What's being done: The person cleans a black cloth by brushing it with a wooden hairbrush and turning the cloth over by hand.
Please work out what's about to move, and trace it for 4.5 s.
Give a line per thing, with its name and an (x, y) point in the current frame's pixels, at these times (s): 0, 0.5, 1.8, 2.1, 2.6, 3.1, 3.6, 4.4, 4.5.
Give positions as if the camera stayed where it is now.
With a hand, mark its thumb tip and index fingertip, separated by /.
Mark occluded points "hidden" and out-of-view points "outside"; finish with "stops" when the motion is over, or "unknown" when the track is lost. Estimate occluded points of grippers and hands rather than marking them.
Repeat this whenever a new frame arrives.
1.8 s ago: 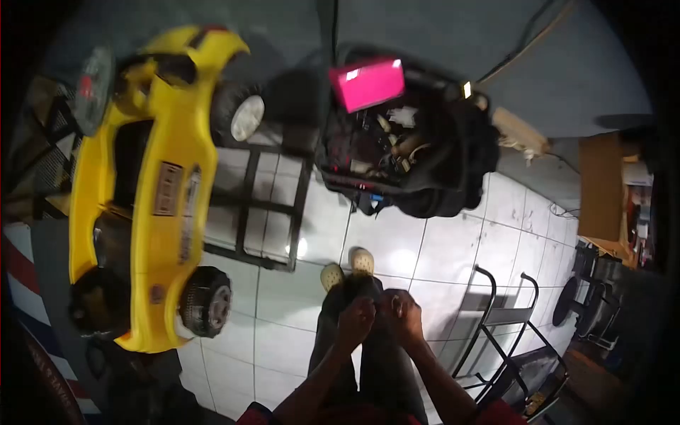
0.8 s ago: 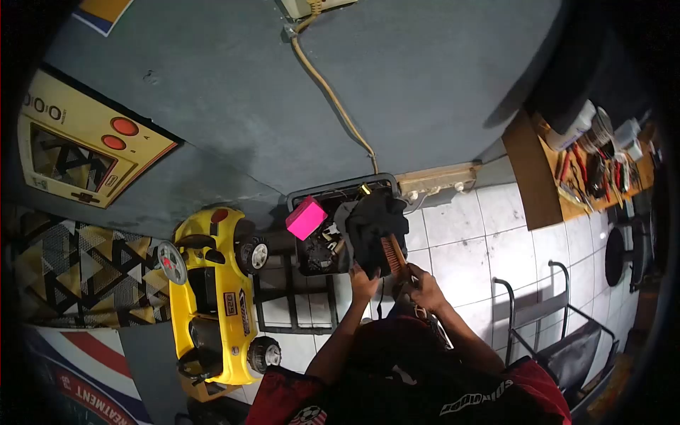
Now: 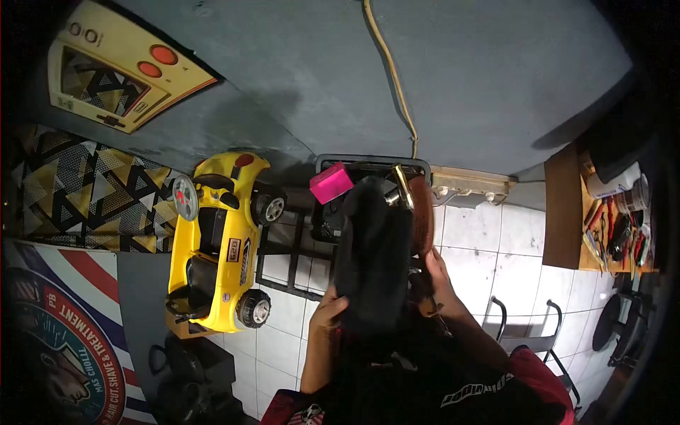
black cloth: (374, 258) (360, 360) outside outside outside outside outside outside outside
wooden hairbrush: (422, 225) (410, 314) outside outside outside outside outside (421, 407) (420, 418)
left hand: (344, 300)/(357, 273) (297, 367)/(328, 369) outside outside outside outside outside outside outside
right hand: (421, 253)/(417, 240) (405, 364)/(393, 338) outside outside outside outside outside (426, 414)/(432, 409) outside/(433, 424)

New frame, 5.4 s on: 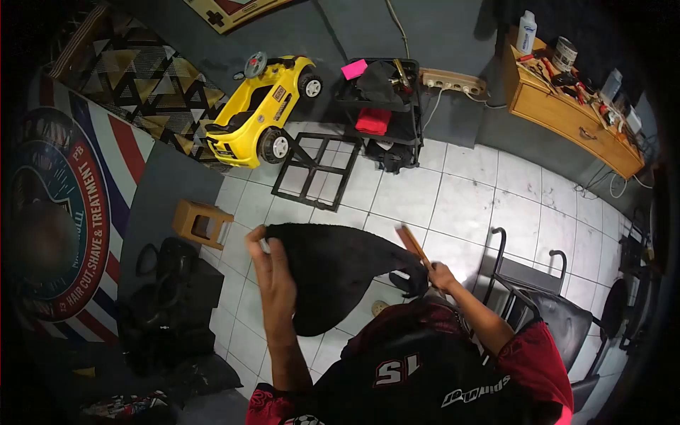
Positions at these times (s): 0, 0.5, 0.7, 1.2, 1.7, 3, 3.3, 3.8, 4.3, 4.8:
black cloth: (331, 270) (320, 276) (286, 292) (318, 306) (309, 296) (212, 339) (228, 328) (230, 308) (228, 300) (218, 290)
wooden hairbrush: (414, 248) (379, 263) (422, 280) (326, 267) (384, 243) (370, 283) (385, 266) (357, 259) (310, 246) (375, 274)
left hand: (269, 238)/(264, 227) (248, 241)/(246, 224) (223, 281)/(205, 258) (263, 262)/(263, 251) (269, 271)/(256, 255) (191, 332)/(168, 262) (213, 335)/(185, 274) (214, 299)/(191, 256) (222, 299)/(195, 266) (203, 288)/(183, 257)
right hand: (422, 260)/(428, 274) (399, 279)/(406, 275) (423, 292)/(428, 287) (358, 287)/(361, 285) (399, 260)/(398, 274) (393, 293)/(397, 284) (393, 280)/(400, 289) (363, 303)/(360, 291) (328, 286)/(324, 297) (384, 285)/(393, 281)

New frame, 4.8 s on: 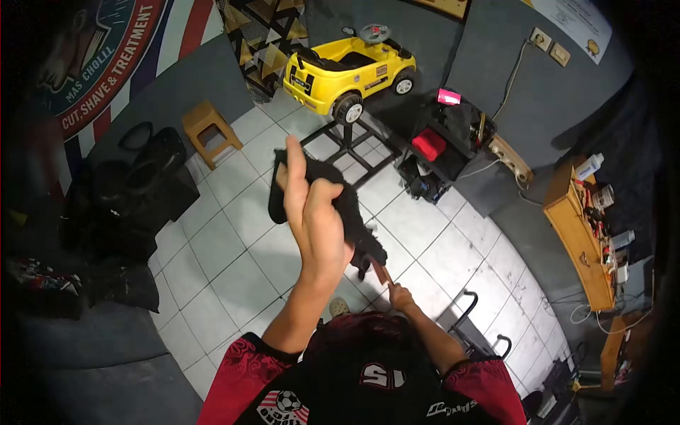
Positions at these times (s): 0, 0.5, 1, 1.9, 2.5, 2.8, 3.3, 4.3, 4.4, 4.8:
black cloth: (345, 202) (396, 184) (411, 209) (405, 207) (411, 204) (413, 228) (430, 206) (432, 225) (435, 234) (457, 243)
wooden hairbrush: (381, 272) (425, 192) (414, 255) (414, 252) (393, 279) (428, 226) (387, 286) (404, 287) (416, 274) (400, 217)
left hand: (336, 189)/(308, 137) (400, 166)/(359, 127) (386, 169)/(340, 136) (387, 175)/(360, 132) (393, 174)/(374, 123) (403, 197)/(385, 148) (423, 195)/(404, 127) (413, 195)/(390, 127) (417, 207)/(400, 139) (452, 236)/(450, 168)
right hand: (386, 287)/(393, 287) (419, 252)/(405, 260) (419, 274)/(417, 284) (421, 273)/(419, 285) (404, 295)/(408, 298) (433, 257)/(426, 271) (395, 302)/(398, 299) (404, 294)/(406, 299) (415, 283)/(414, 296) (409, 261)/(408, 260)

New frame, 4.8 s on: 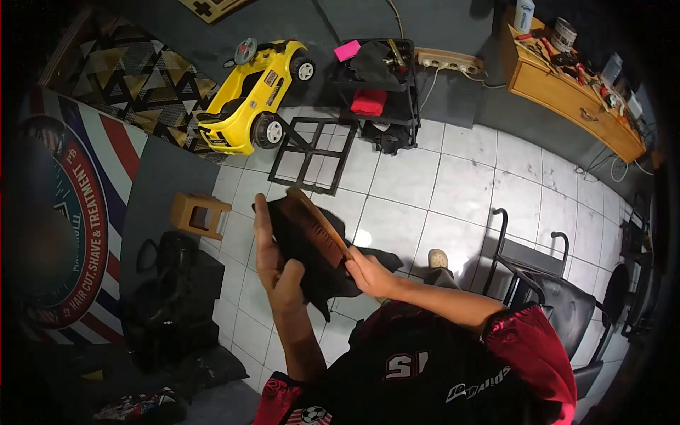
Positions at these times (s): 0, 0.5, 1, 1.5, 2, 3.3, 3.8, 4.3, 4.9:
black cloth: (313, 263) (329, 241) (335, 247) (366, 247) (312, 271) (334, 259) (333, 263) (336, 249) (351, 268)
wooden hairbrush: (318, 227) (416, 237) (352, 248) (402, 221) (372, 265) (344, 202) (405, 256) (328, 245) (392, 208)
left hand: (298, 264)/(262, 198) (282, 265)/(260, 208) (289, 224)/(282, 211) (326, 246)/(318, 229) (282, 266)/(277, 262) (302, 264)/(302, 254) (286, 259)/(293, 260) (295, 258)/(295, 259) (318, 253)/(302, 248)
right hand: (348, 262)/(352, 258) (414, 248)/(416, 256) (383, 266)/(390, 261) (414, 242)/(414, 257) (399, 277)/(402, 275) (379, 239)/(384, 247) (416, 266)/(423, 266) (374, 266)/(378, 271) (410, 231)/(417, 236)

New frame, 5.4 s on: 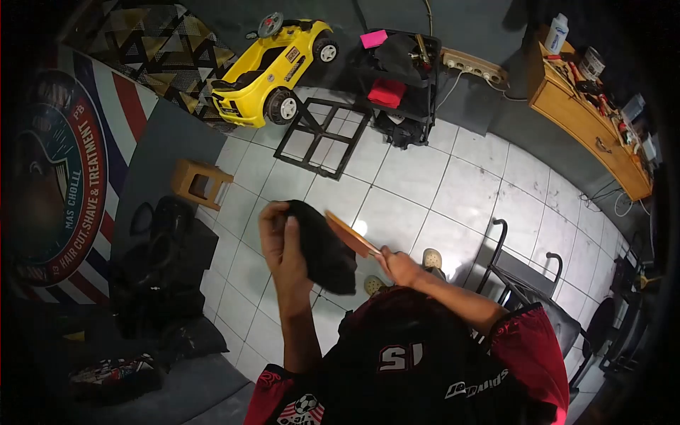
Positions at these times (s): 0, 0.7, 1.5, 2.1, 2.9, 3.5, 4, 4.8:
black cloth: (322, 250) (351, 256) (343, 234) (319, 232) (309, 249) (284, 249) (280, 236) (291, 270)
wooden hairbrush: (354, 237) (361, 210) (360, 231) (380, 191) (374, 206) (406, 263) (357, 260) (304, 245)
left hand: (292, 217)/(287, 203) (326, 211)/(291, 170) (328, 209)/(280, 168) (310, 217)/(256, 187) (278, 228)/(220, 208) (221, 209)/(181, 213) (259, 214)/(216, 219) (306, 265)/(271, 260)
right hand: (383, 260)/(386, 258) (386, 247)/(388, 244) (375, 259)/(374, 250) (389, 227)/(383, 244) (395, 237)/(397, 247) (417, 274)/(416, 271) (366, 265)/(366, 263) (335, 292)/(343, 276)

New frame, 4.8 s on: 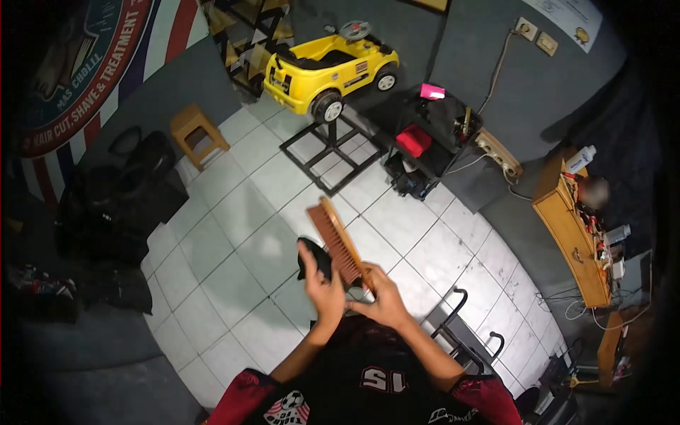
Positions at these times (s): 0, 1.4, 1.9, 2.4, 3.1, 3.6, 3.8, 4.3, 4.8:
black cloth: (316, 261) (403, 252) (432, 189) (399, 197) (436, 150) (402, 178) (431, 117) (389, 218) (431, 155)
wooden hairbrush: (339, 242) (447, 213) (481, 160) (415, 236) (489, 185) (472, 167) (553, 145) (434, 212) (490, 218)
left hand: (334, 262)/(298, 244) (355, 255)/(355, 247) (390, 155)/(399, 157) (344, 225)/(354, 223) (383, 145)/(403, 136) (372, 147)/(388, 140) (384, 94)/(405, 81) (356, 185)/(370, 189) (384, 141)/(400, 137)
right hand: (354, 297)/(367, 284) (453, 259)/(455, 254) (479, 195)/(476, 195) (416, 261)/(415, 264) (459, 196)/(463, 184) (460, 202)/(460, 192) (497, 162)/(500, 155) (429, 247)/(426, 242) (464, 212)/(466, 199)

